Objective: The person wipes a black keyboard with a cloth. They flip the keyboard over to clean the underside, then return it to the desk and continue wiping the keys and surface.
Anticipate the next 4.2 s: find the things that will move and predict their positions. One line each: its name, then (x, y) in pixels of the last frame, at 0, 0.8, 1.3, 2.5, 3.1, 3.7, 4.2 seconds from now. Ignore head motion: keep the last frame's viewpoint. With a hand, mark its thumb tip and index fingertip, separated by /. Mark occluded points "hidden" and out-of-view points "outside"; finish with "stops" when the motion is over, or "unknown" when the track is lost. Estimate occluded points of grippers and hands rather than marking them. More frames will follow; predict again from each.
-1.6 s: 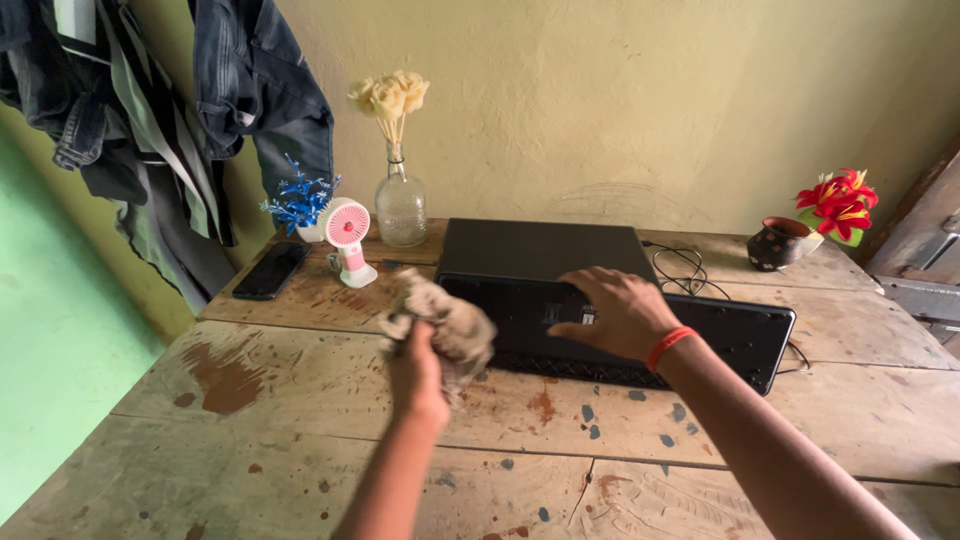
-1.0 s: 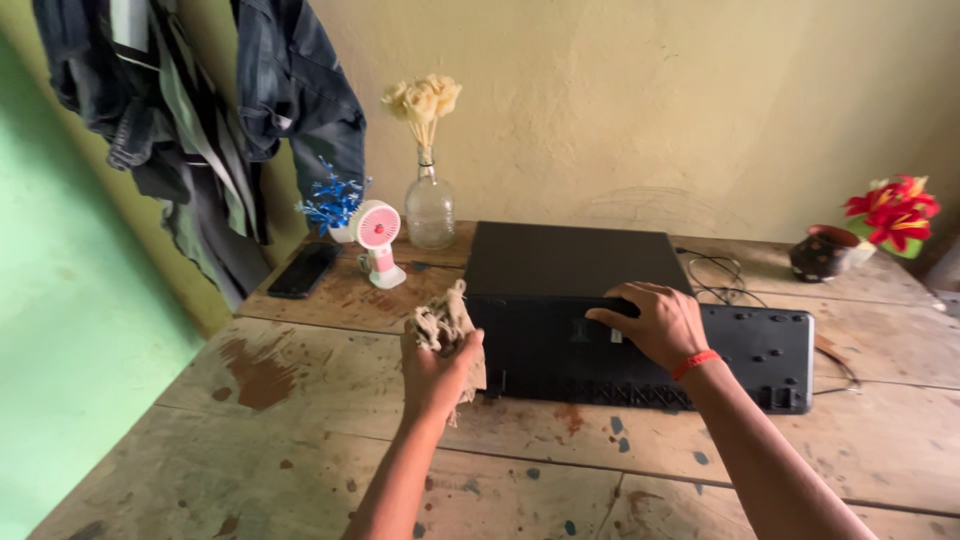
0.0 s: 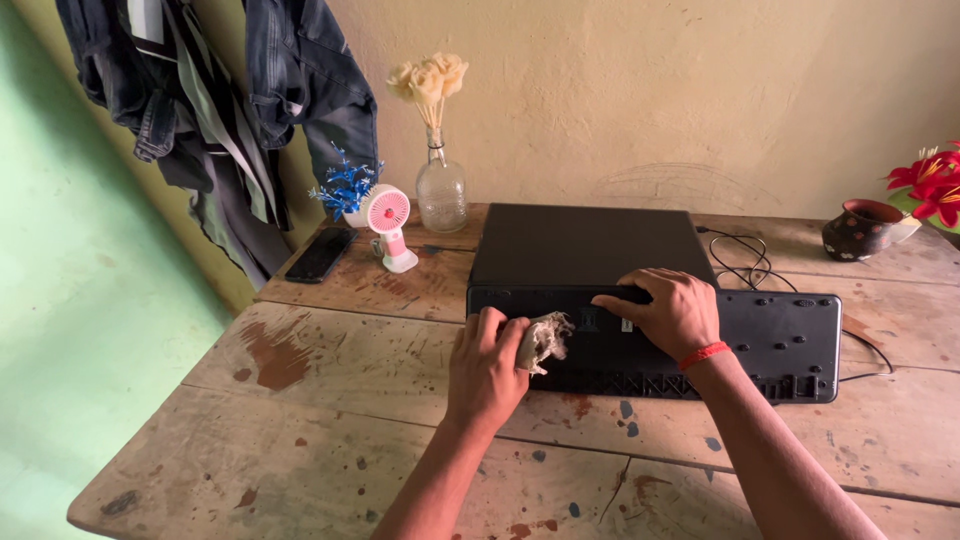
frayed beige cloth: (534, 342) (552, 356) (489, 295) (472, 326) (500, 331) (546, 397) (567, 391)
left hand: (516, 355)/(519, 329) (531, 359)/(542, 331) (478, 303)/(480, 271) (471, 345)/(450, 312) (491, 345)/(482, 317) (547, 380)/(552, 364) (559, 380)/(559, 364)

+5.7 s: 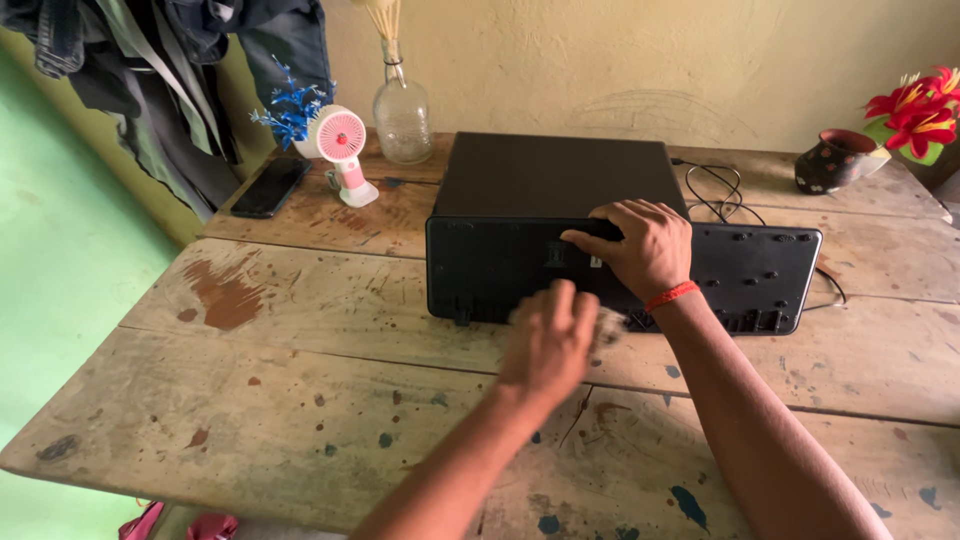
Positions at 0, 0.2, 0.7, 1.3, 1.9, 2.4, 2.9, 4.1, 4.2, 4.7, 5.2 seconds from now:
black keyboard: (619, 274) (614, 273) (612, 277) (616, 272) (605, 279) (586, 275) stops
frayed beige cloth: (576, 324) (641, 335) (527, 249) (591, 354) (591, 354) (567, 345) (608, 325) (627, 325) (656, 323) (555, 327) (636, 328)
left hand: (581, 314)/(580, 298) (623, 337)/(634, 303) (545, 256)/(530, 237) (590, 322)/(583, 270) (475, 265)/(467, 254) stops
right hand: (566, 234)/(599, 220) (566, 236)/(596, 218) (577, 240)/(595, 218) (571, 237)/(597, 219) (563, 238)/(591, 205) (522, 361)/(561, 311) (613, 328)/(591, 301) (627, 326)/(609, 301) (666, 318)/(642, 301) (546, 337)/(538, 315) (635, 323)/(626, 301)

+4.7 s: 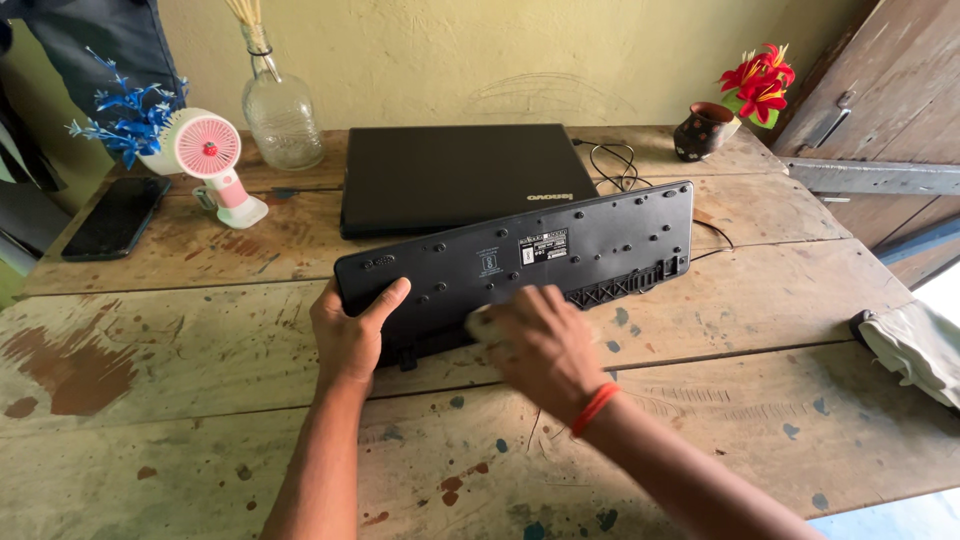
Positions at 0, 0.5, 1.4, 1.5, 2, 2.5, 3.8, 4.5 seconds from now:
frayed beige cloth: (499, 328) (575, 314) (493, 331) (521, 312) (497, 321) (513, 285) (634, 271) (653, 260)
right hand: (495, 342)/(483, 321) (576, 311)/(565, 290) (494, 347)/(483, 314) (526, 332)/(512, 296) (499, 342)/(489, 306) (516, 302)/(508, 265) (626, 284)/(631, 255) (642, 267)/(653, 246)

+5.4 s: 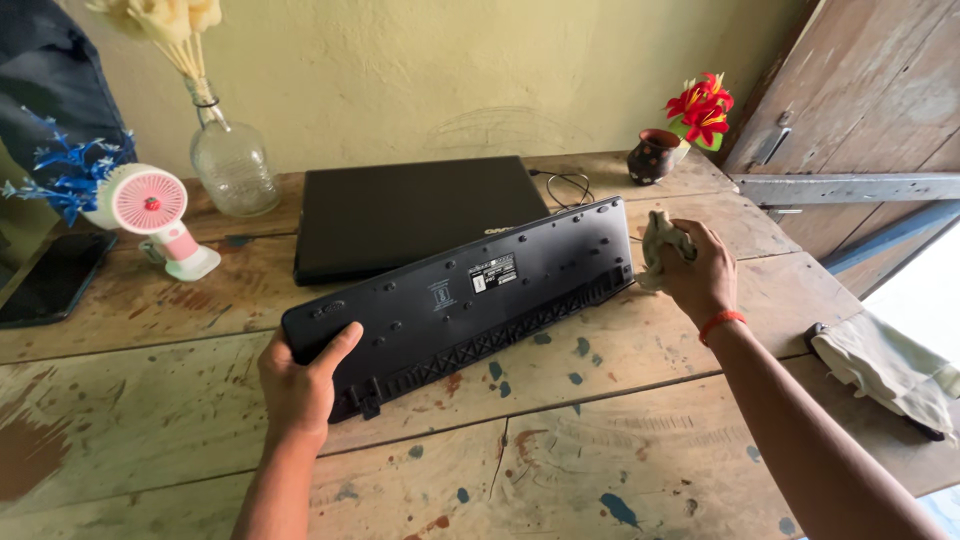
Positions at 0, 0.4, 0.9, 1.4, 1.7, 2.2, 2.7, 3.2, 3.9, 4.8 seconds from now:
frayed beige cloth: (663, 249) (641, 256) (635, 276) (642, 219) (612, 221) (496, 251) (451, 266) (462, 264) (512, 244) (345, 310)
left hand: (351, 327)/(337, 317) (353, 328)/(339, 318) (350, 334)/(339, 322) (348, 331)/(339, 322) (349, 331)/(339, 323) (352, 330)/(340, 323) (352, 329)/(341, 323) (355, 331)/(341, 325) (355, 331)/(340, 323) (339, 341)/(332, 317)
right hand: (663, 246)/(671, 223) (642, 263)/(641, 245) (630, 284)/(630, 260) (650, 215)/(655, 192) (615, 220)/(610, 193) (506, 265)/(479, 252) (456, 280)/(440, 261) (463, 282)/(447, 257) (517, 253)/(494, 235) (326, 333)/(302, 312)

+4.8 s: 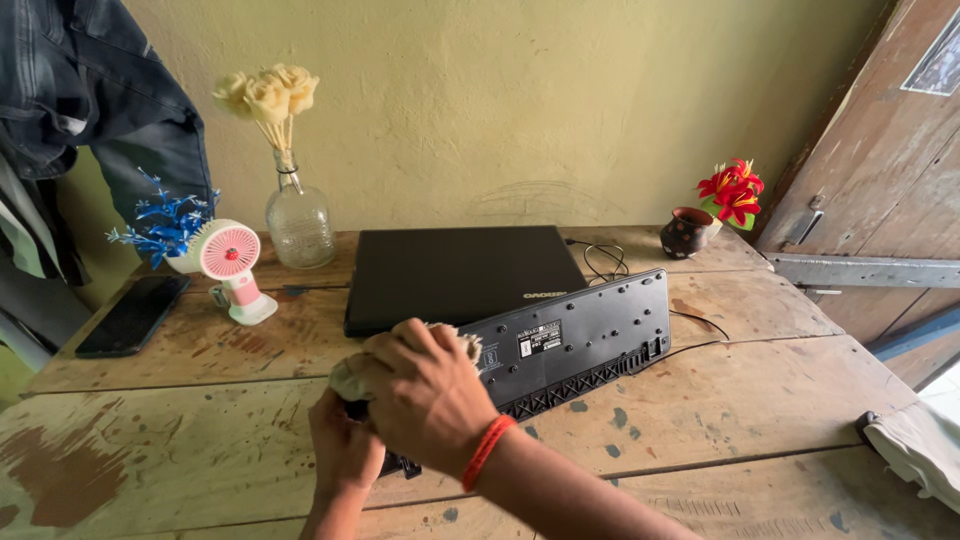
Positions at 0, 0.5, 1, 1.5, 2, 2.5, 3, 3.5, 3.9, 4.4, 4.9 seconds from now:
frayed beige cloth: (396, 364) (580, 299) (657, 278) (669, 339) (657, 285) (493, 332) (403, 387) (472, 384) (476, 384) (477, 381) (481, 398)
left hand: (382, 395)/(377, 371) (399, 387)/(385, 379) (394, 389)/(381, 376) (392, 384)/(377, 374) (395, 389)/(379, 375) (401, 388)/(383, 377) (394, 397)/(382, 368) (404, 390)/(386, 372) (385, 375)/(343, 339) (473, 398)/(445, 390) (465, 384)/(441, 371)
right hand: (378, 385)/(358, 364) (580, 306)/(557, 288) (650, 281)/(648, 264) (664, 325)/(666, 324) (652, 283)/(652, 264) (491, 357)/(469, 331) (416, 380)/(406, 330) (471, 360)/(463, 346) (473, 366)/(468, 350) (475, 365)/(468, 350) (475, 351)/(467, 344)

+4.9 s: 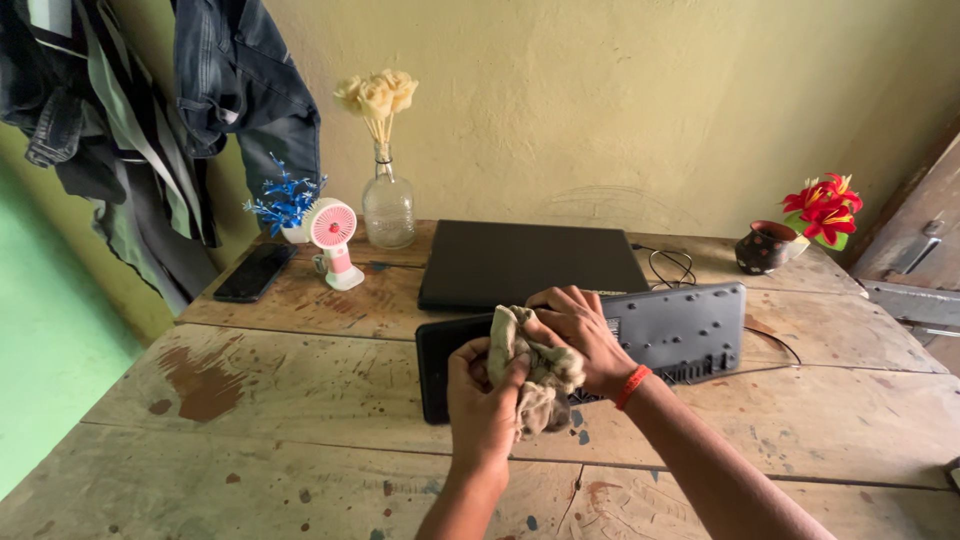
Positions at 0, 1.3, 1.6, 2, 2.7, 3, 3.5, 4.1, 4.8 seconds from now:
black keyboard: (585, 351) (598, 351) (599, 351) stops
frayed beige cloth: (534, 370) (454, 374) (488, 383) (476, 382) (464, 380) (508, 382) (465, 376) (462, 378) (506, 380)
left hand: (521, 355)/(500, 343) (480, 410)/(478, 391) (519, 410)/(517, 395) (504, 408)/(504, 390) (503, 401)/(486, 377) (550, 404)/(542, 378) (507, 398)/(497, 373) (504, 404)/(492, 376) (549, 407)/(542, 382)
right hand: (533, 329)/(526, 324) (528, 342)/(522, 303) (528, 338)/(522, 300) (530, 337)/(524, 296) (531, 335)/(526, 295) (531, 335)/(524, 294) (533, 335)/(527, 294) (532, 337)/(527, 298) (573, 339)/(569, 301)

